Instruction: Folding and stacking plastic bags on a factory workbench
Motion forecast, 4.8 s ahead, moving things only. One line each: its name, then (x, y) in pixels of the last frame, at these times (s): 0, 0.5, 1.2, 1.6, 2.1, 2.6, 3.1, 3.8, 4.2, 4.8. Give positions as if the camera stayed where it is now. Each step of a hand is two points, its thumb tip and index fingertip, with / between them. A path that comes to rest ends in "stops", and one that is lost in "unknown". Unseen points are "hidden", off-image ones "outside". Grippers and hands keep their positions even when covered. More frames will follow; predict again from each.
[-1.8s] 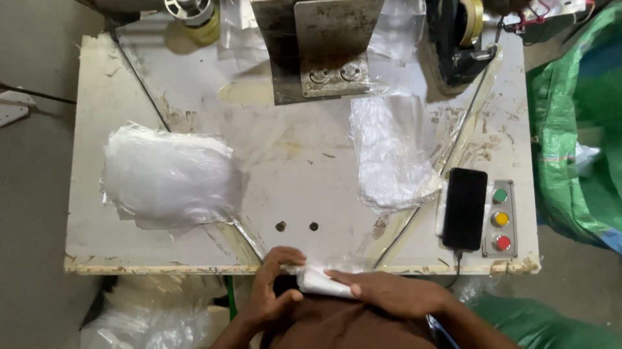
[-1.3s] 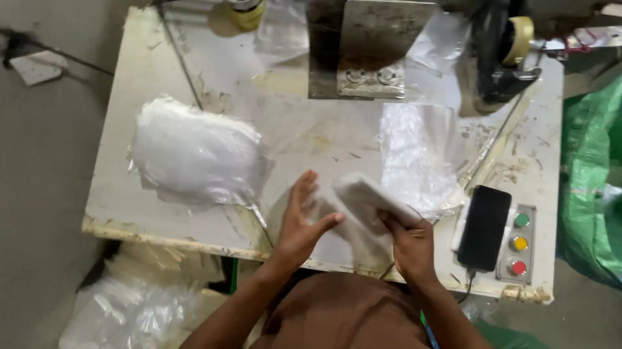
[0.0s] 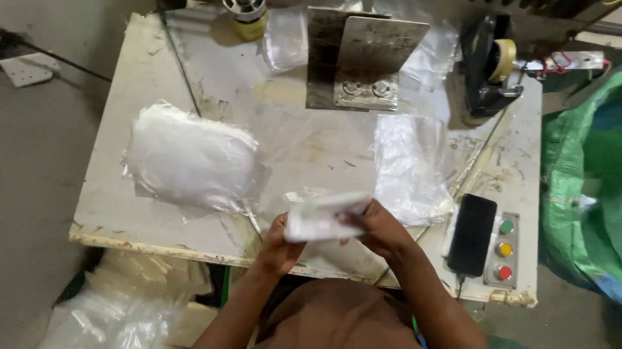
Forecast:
folded bundle of white plastic bags: (326, 218) (365, 185) (346, 221) (339, 213) (337, 211) (337, 232) (355, 257) (361, 197) (369, 197) (388, 202)
clear plastic wrapper bag: (306, 206) (352, 176) (350, 220) (351, 214) (341, 212) (336, 223) (346, 253) (345, 194) (352, 199) (369, 205)
left hand: (302, 222)/(310, 218) (363, 234)/(366, 205) (355, 233)/(351, 205) (347, 241)/(334, 194) (324, 224)/(323, 193) (334, 229)/(329, 212) (345, 241)/(346, 226) (319, 203)/(338, 192) (335, 218)/(355, 207) (355, 222)/(376, 218)
right hand: (335, 221)/(332, 206) (377, 203)/(370, 181) (356, 213)/(350, 218) (376, 201)/(371, 189) (340, 218)/(349, 184) (344, 223)/(339, 205) (354, 241)/(354, 243) (474, 100)/(520, 90) (500, 63)/(485, 76) (425, 161)/(419, 147)

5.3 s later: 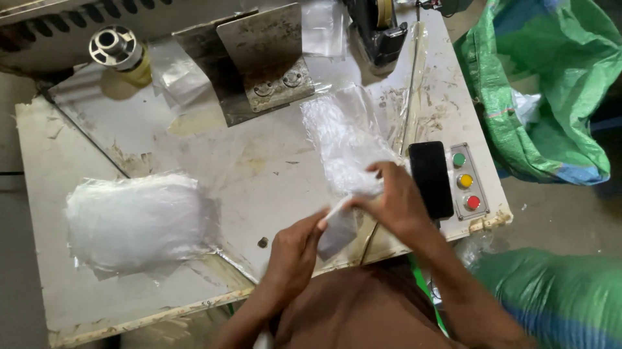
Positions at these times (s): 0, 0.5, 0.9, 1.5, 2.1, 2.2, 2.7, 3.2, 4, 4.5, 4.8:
folded bundle of white plastic bags: (336, 225) (358, 166) stops
folded bundle of white plastic bags: (350, 142) (345, 145) (321, 130) (308, 265) (302, 268) (303, 264) (296, 221) (319, 197) (284, 225) (268, 186) (287, 212)
clear plastic wrapper bag: hidden hidden hidden hidden hidden hidden hidden (127, 226) (246, 202) (270, 191) (297, 211)
left hand: (323, 226)/(327, 207) (299, 158)/(309, 148) (321, 178)/(310, 154) (291, 303)/(297, 319) (293, 272)/(291, 271) (294, 261)/(290, 260) (288, 232)/(266, 212) (183, 241)/(178, 237) (246, 231)/(241, 194) (295, 224)/(296, 214) (314, 244)/(320, 228)
right hand: (345, 204)/(368, 171) (351, 131)/(358, 124) (334, 164)/(331, 135) (340, 246)/(325, 219) (331, 245)/(310, 262) (313, 265)/(309, 261) (301, 239)/(294, 201) (320, 209)/(308, 194) (303, 224)/(280, 227) (303, 201)/(297, 188) (321, 212)/(320, 212)

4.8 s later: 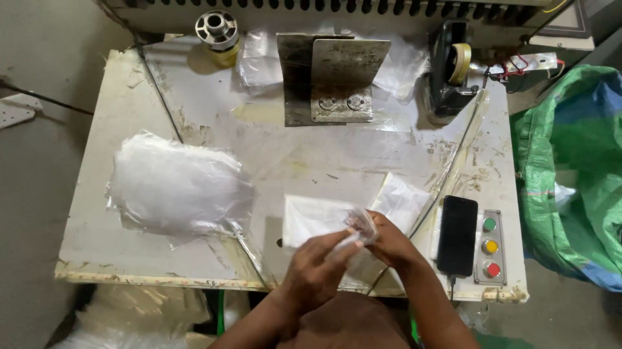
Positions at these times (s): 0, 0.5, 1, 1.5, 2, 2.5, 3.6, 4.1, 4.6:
folded bundle of white plastic bags: (321, 221) (327, 223) (323, 220) (327, 245) (336, 268) (334, 235) (351, 218) (383, 260) (401, 202)
clear plastic wrapper bag: (332, 222) (339, 221) (329, 218) (327, 234) (336, 266) (334, 235) (351, 218) (383, 260) (401, 202)
left hand: (346, 257)/(357, 243) (335, 243)/(315, 204) (319, 233)/(308, 202) (324, 237)/(323, 214) (332, 251)/(332, 236) (324, 221)/(329, 225) (352, 243)/(365, 233) (383, 246)/(392, 241) (398, 204)/(399, 166)
right hand: (350, 232)/(349, 231) (366, 198)/(362, 183) (330, 221)/(331, 190) (339, 232)/(336, 212) (345, 249)/(334, 236) (351, 218)/(345, 203) (394, 179)/(388, 166) (388, 249)/(401, 243) (400, 231)/(419, 217)

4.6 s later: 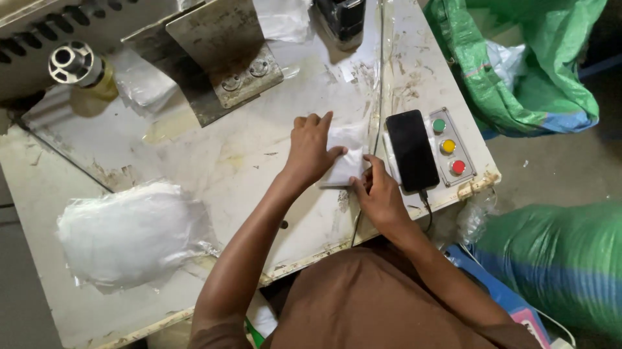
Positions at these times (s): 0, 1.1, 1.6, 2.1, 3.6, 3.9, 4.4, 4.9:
folded bundle of white plastic bags: hidden (279, 18) (279, 18) (273, 6) (276, 3) (278, 9) outside (334, 36)
loose stack of white plastic bags: hidden (141, 80) (141, 80) (141, 80) (141, 80) (141, 80) (141, 80) (273, 19)
right hand: (354, 178)/(367, 156) (448, 46)/(449, 22) (314, 39)/(313, 45) outside/(286, 13) (309, 3)/(294, 10) outside/(291, 13) (268, 4)/(269, 0) (332, 51)/(334, 47)

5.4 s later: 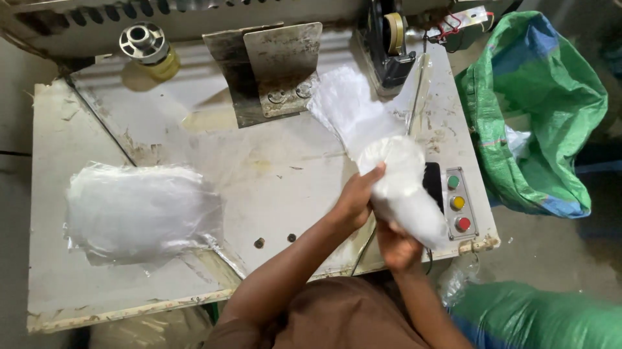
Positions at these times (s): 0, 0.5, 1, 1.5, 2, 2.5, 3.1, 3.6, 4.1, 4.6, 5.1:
folded bundle of white plastic bags: (400, 189) (262, 281) (246, 280) (243, 221) (299, 223) (325, 288) (307, 290) (312, 253) (299, 225) (325, 204) (284, 243)
loose stack of white plastic bags: (348, 107) (332, 181) (335, 252) (364, 171) (361, 162) stops
clear plastic wrapper bag: hidden hidden hidden hidden hidden hidden hidden hidden hidden (142, 206) (264, 240)
left hand: (383, 167)/(387, 174) (285, 258)/(267, 267) (270, 245)/(262, 249) (226, 214)/(233, 225) (281, 214)/(289, 222) (298, 278)/(306, 278) (289, 286)/(307, 287) (296, 239)/(285, 236) (279, 227)/(264, 200) (187, 223)/(189, 221) (274, 247)/(277, 234)
right hand: (390, 211)/(398, 188) (336, 223)/(295, 191) (318, 230)/(324, 230) (375, 144)/(380, 159) (311, 240)/(309, 201) (342, 287)/(330, 279) (326, 294)/(308, 286) (320, 251)/(316, 245) (305, 238)/(307, 212) (318, 215)/(320, 196) (299, 238)/(286, 228)

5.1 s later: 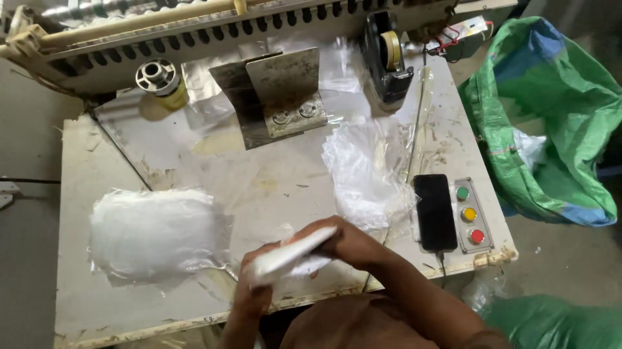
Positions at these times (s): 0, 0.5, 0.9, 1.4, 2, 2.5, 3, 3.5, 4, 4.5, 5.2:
folded bundle of white plastic bags: (292, 256) (300, 212) (285, 211) (305, 240) (305, 228) (312, 255) (325, 282) (318, 226) (299, 230) (307, 225) (349, 251)
clear plastic wrapper bag: (272, 254) (298, 215) (292, 214) (313, 237) (309, 225) (309, 242) (325, 280) (318, 226) (299, 230) (307, 225) (349, 251)
left hand: (282, 260)/(285, 247) (292, 247)/(296, 228) (324, 252)/(328, 237) (314, 251)/(290, 218) (305, 241)/(289, 213) (307, 248)/(297, 227) (317, 267)/(311, 259) (304, 238)/(307, 222) (296, 252)/(304, 237) (304, 247)/(313, 236) (332, 243)/(334, 227)
right hand: (305, 251)/(292, 241) (312, 230)/(303, 212) (314, 226)/(317, 228) (317, 219)/(316, 225) (310, 242)/(307, 208) (318, 239)/(311, 223) (329, 257)/(323, 254) (320, 230)/(317, 219) (406, 53)/(411, 76) (401, 100)/(404, 110) (356, 224)/(384, 192)

